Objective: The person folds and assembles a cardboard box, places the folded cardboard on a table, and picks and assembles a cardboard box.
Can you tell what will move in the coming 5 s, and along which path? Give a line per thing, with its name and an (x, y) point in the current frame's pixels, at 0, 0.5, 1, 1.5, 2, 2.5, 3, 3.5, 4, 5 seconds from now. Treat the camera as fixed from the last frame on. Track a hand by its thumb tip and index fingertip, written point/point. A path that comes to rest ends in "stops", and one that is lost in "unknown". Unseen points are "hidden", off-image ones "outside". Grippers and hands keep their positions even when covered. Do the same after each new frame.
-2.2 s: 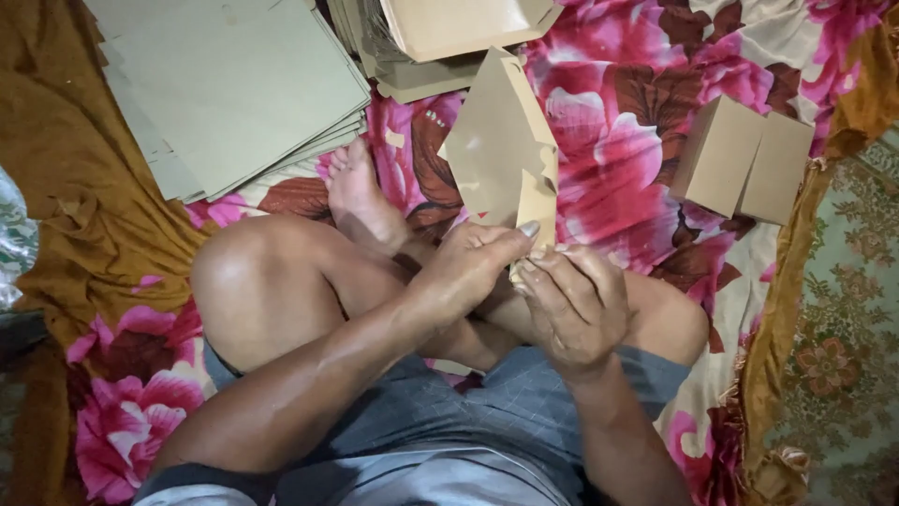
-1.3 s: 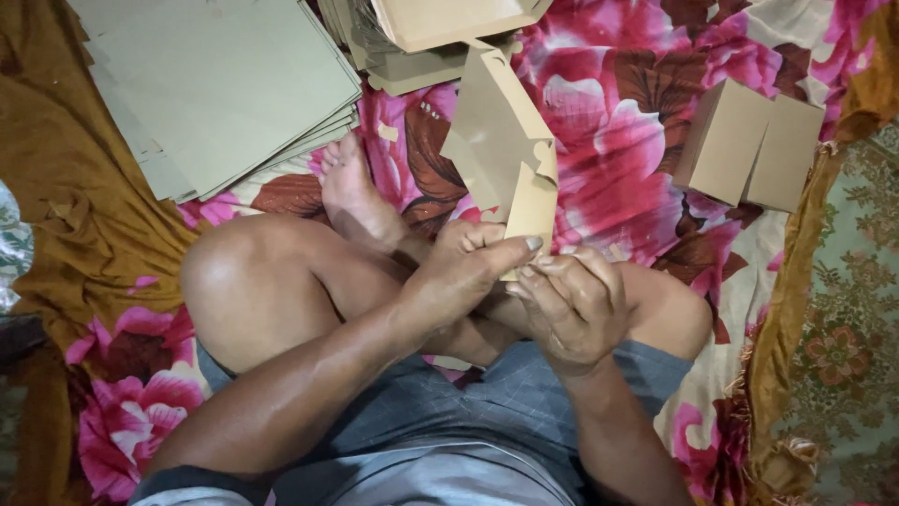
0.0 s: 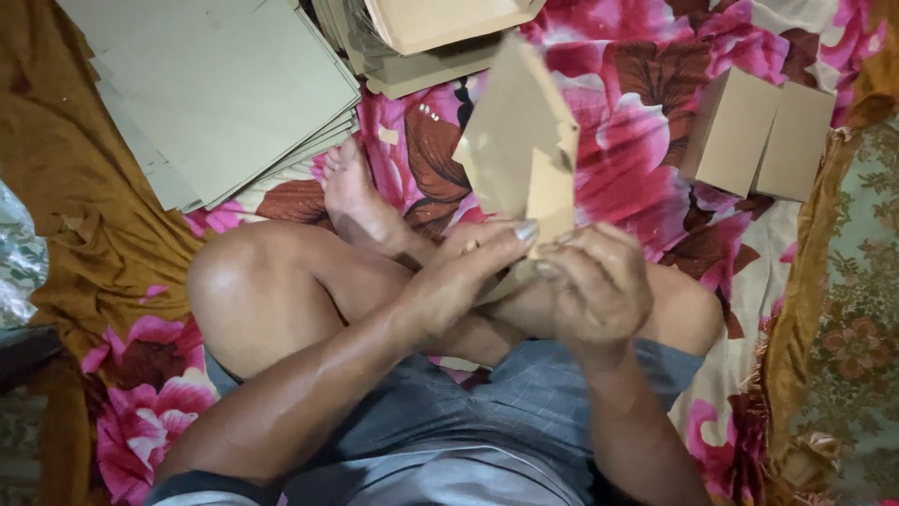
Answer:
tan die-cut cardboard box blank: (528, 162) (538, 195) (530, 214) (574, 232) (570, 223) (529, 222) (513, 222) (509, 221) (502, 218) (496, 209)
left hand: (528, 242)/(546, 236) (552, 291)/(582, 275) (533, 327)/(534, 302) (494, 263)/(507, 252) (512, 272)/(515, 265) (543, 271)/(549, 250) (525, 232)/(535, 242) (531, 239)/(540, 248) (529, 240)/(539, 243) (515, 217)/(526, 229)
right hand: (542, 258)/(548, 252) (588, 265)/(596, 244) (559, 318)/(552, 285) (672, 311)/(657, 292) (666, 300)/(660, 282) (594, 271)/(593, 242) (617, 252)/(607, 250) (595, 250)/(594, 248) (590, 248)/(582, 254) (541, 235)/(564, 206)

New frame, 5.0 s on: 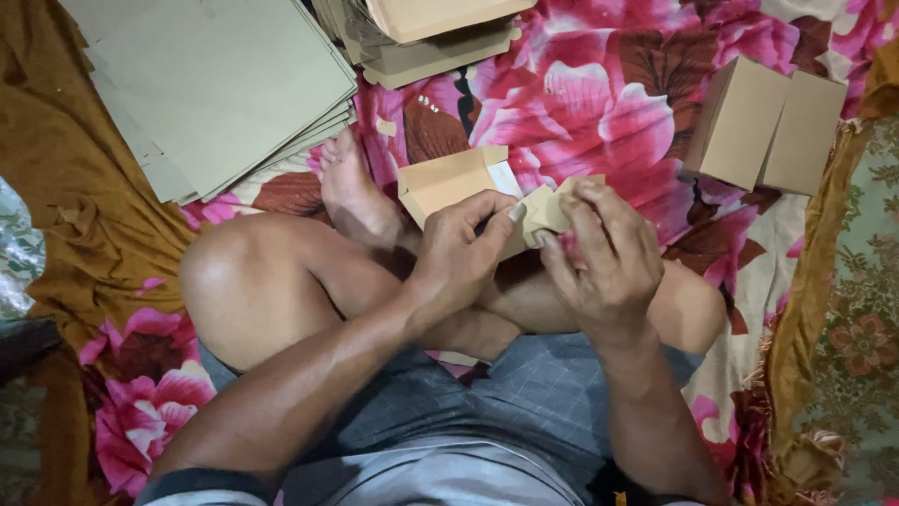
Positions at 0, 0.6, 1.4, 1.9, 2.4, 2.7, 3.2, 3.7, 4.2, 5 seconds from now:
tan die-cut cardboard box blank: (494, 201) (489, 204) (492, 210) (491, 209) (488, 211) (481, 210) (472, 206) (474, 212) (473, 215) (490, 226)
left hand: (514, 209)/(525, 222) (521, 213)/(537, 220) (517, 215)/(531, 216) (511, 206)/(514, 217) (527, 233)/(532, 249) (522, 231)/(528, 243) (521, 232)/(529, 235) (535, 250)/(540, 240) (541, 253)/(548, 241) (522, 266)/(516, 281)
right hand: (540, 228)/(563, 198) (548, 214)/(547, 212) (541, 209)/(545, 215) (554, 219)/(539, 222) (576, 216)/(576, 196) (557, 247)/(567, 242) (554, 256)/(554, 255) (549, 275)/(559, 278) (547, 275)/(553, 273) (566, 281)/(580, 287)

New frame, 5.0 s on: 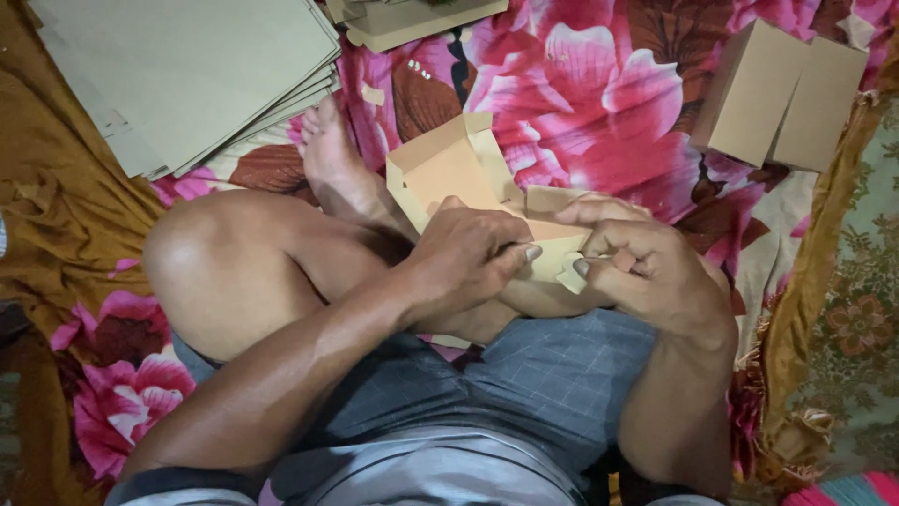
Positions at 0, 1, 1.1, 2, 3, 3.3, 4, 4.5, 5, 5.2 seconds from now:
left hand: (527, 248)/(521, 264) (535, 246)/(542, 254) (535, 246)/(542, 248) (522, 234)/(526, 244) (534, 251)/(534, 266) (536, 255)/(549, 252) (539, 257)/(548, 256) (543, 260)/(552, 262) (545, 253)/(550, 252) (545, 245)/(550, 251)
right hand: (575, 264)/(589, 271) (566, 259)/(568, 249) (566, 253)/(572, 233) (572, 252)/(576, 248) (573, 255)/(577, 267) (570, 250)/(583, 269) (572, 260)/(589, 270) (581, 261)/(588, 267) (574, 249)/(561, 243) (577, 249)/(562, 233)

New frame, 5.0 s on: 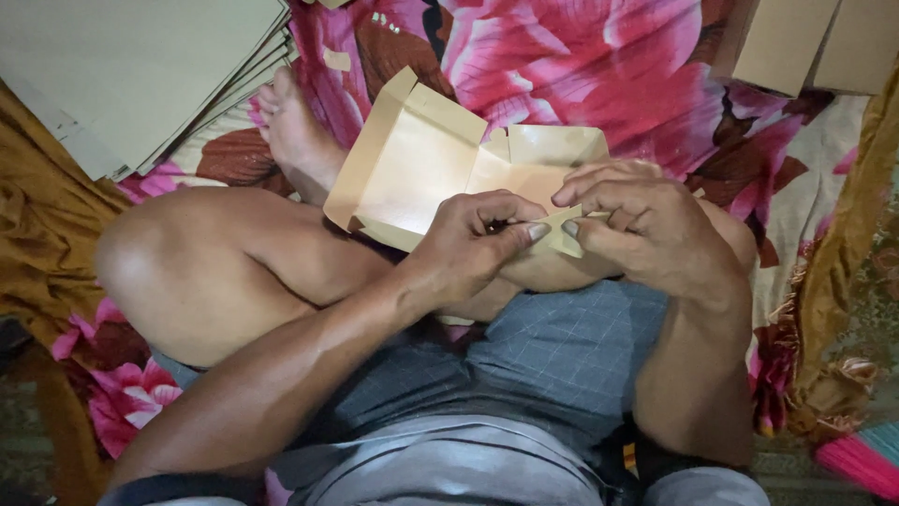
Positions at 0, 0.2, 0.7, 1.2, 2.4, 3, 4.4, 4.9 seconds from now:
tan die-cut cardboard box blank: (468, 180) (467, 179) (468, 180) (468, 182) (468, 166) (475, 164) (485, 190) (500, 194)
left hand: (545, 228)/(551, 226) (544, 219)/(550, 225) (542, 221)/(546, 237) (533, 232)/(545, 231) (524, 199)/(542, 185) (535, 203)/(548, 192) (548, 262)/(557, 262) (546, 311)/(538, 317)
right hand: (578, 221)/(562, 216) (580, 221)/(562, 205) (553, 217)/(557, 168) (558, 180)/(556, 165) (545, 198)/(549, 166) (549, 202)/(553, 182) (676, 135)/(660, 121) (611, 137)/(596, 123)

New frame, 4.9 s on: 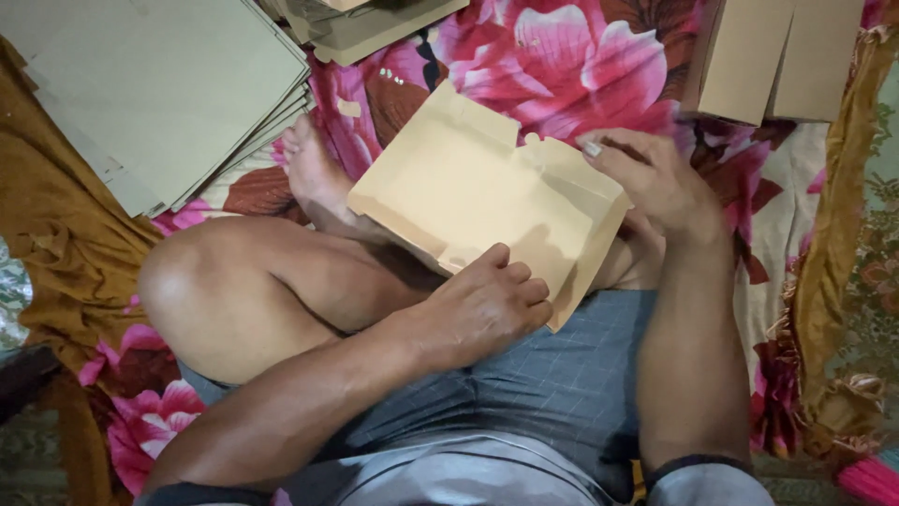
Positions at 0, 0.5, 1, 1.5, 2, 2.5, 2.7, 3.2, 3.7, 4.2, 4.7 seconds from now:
tan die-cut cardboard box blank: (489, 204) (502, 164) (494, 141) (459, 158) (439, 170) (427, 173) (429, 166) (474, 153) (480, 154) (485, 150) (474, 150)
left hand: (537, 309)/(530, 315) (539, 299)/(533, 270) (493, 209)/(504, 196) (468, 201)/(501, 194) (468, 186)/(467, 174) (478, 191)/(480, 180) (484, 186)/(476, 171) (502, 199)/(506, 180) (512, 214)/(513, 185) (499, 203)/(499, 182) (497, 207)/(497, 183)
right hand: (582, 149)/(570, 140) (614, 148)/(599, 116) (579, 184)/(575, 166) (553, 208)/(536, 202) (521, 222)/(506, 219) (487, 233)/(486, 208) (475, 274)/(491, 211) (523, 189)/(535, 166) (538, 160)/(530, 156) (535, 163)/(537, 155) (530, 161)/(515, 165)

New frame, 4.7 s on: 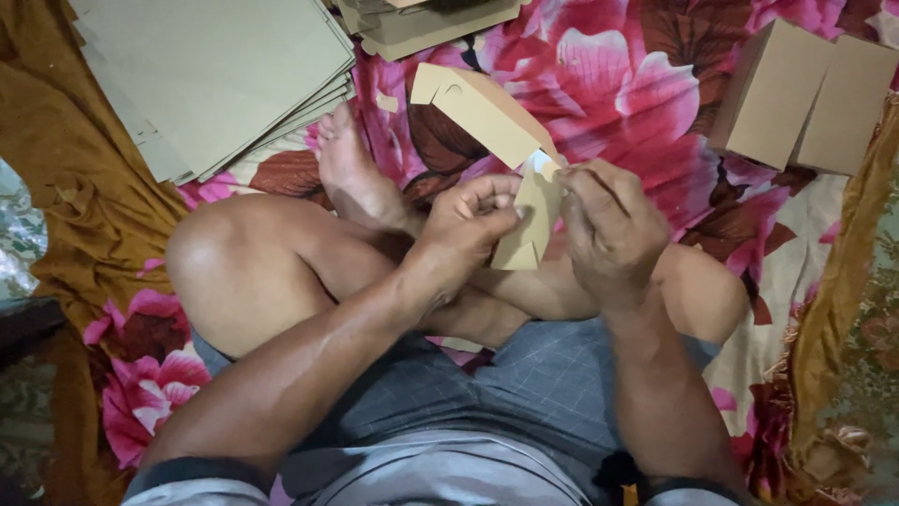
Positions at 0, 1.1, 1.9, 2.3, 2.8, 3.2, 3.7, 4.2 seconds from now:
tan die-cut cardboard box blank: (520, 157) (518, 149) (513, 137) (517, 137) (517, 143) (519, 140) (513, 146) (512, 150)
left hand: (532, 217)/(536, 193) (517, 191)/(529, 184) (512, 172)/(522, 168) (508, 167)/(519, 162) (518, 179)/(525, 163) (516, 178)/(527, 163) (521, 186)/(527, 168) (530, 190)/(537, 167)
right hand: (576, 175)/(562, 177) (569, 170)/(560, 179) (570, 168)/(553, 165) (564, 171)/(548, 171) (568, 181)/(560, 169) (565, 179)/(565, 170) (558, 182)/(563, 169) (556, 182)/(560, 169)

